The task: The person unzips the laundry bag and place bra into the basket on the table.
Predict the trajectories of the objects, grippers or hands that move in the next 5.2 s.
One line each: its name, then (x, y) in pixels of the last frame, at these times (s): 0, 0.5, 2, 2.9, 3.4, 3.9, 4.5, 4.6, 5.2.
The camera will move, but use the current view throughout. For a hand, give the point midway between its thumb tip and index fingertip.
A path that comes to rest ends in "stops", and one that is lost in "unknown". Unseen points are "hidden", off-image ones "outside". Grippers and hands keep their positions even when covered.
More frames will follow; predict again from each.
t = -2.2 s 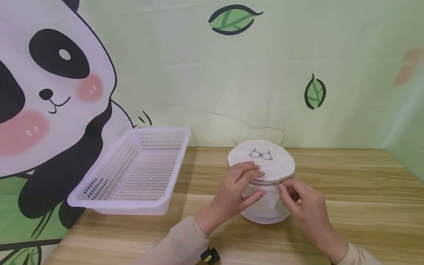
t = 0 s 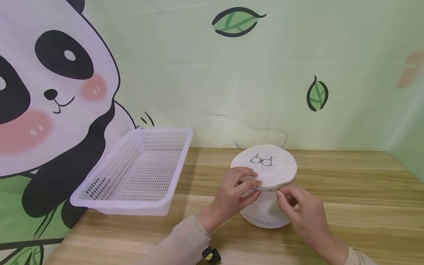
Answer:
left hand: (254, 183) (254, 182) (251, 181) (248, 178) (245, 176) (244, 174) (241, 173) (241, 173) (239, 170)
right hand: (272, 191) (274, 190) (279, 186) (282, 185) stops

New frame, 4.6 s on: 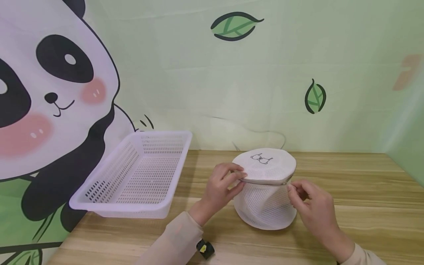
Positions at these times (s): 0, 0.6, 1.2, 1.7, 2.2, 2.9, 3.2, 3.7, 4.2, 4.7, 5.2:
left hand: (240, 175) (238, 172) (239, 171) (243, 173) (256, 182) (260, 187) (259, 186) (258, 186) (256, 187) stops
right hand: (282, 185) (281, 186) (278, 189) (277, 190) (275, 190) (270, 195) (269, 196) (267, 197) (266, 197) (268, 198) (270, 197)

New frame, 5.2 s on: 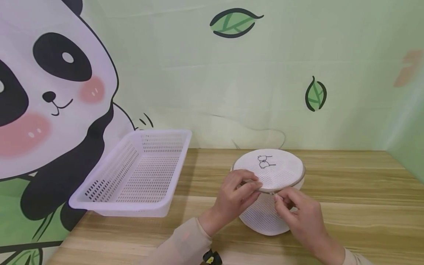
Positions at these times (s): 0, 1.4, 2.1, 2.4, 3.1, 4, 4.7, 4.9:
left hand: (254, 184) (249, 180) (248, 178) (246, 177) (246, 176) (245, 175) (241, 172) (240, 170)
right hand: (270, 195) (278, 190) (281, 188) (282, 187) (285, 185) (286, 184) (284, 185) (282, 186)

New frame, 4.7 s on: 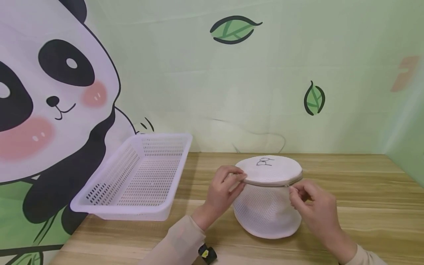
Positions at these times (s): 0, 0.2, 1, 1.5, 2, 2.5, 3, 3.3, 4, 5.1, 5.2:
left hand: (241, 175) (240, 173) (247, 177) (258, 183) (269, 186) (266, 186) stops
right hand: (284, 188) (282, 189) (277, 191) (277, 192) (276, 193) (272, 195) (271, 196) (271, 196) (274, 195) (283, 190) (283, 190)

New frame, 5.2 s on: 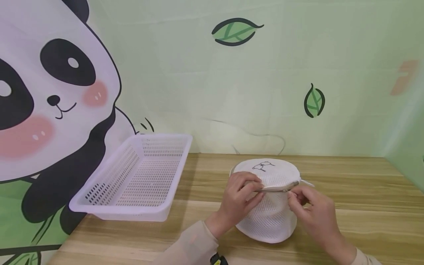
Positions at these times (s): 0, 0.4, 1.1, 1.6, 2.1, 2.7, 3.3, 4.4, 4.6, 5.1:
left hand: (257, 185) (256, 183) (259, 184) (262, 181) (262, 181) (247, 178) (234, 176) (229, 179) stops
right hand: (283, 192) (286, 189) (289, 184) (290, 179) (294, 177) (297, 176) (299, 176) stops

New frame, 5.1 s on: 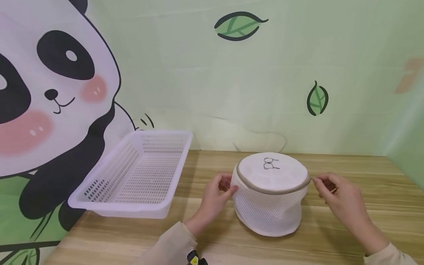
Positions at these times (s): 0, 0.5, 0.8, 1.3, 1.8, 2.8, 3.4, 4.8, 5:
right hand: (304, 176) (309, 172) (310, 167) (295, 165) (274, 176) (264, 186) (264, 186) (293, 161) (302, 157)

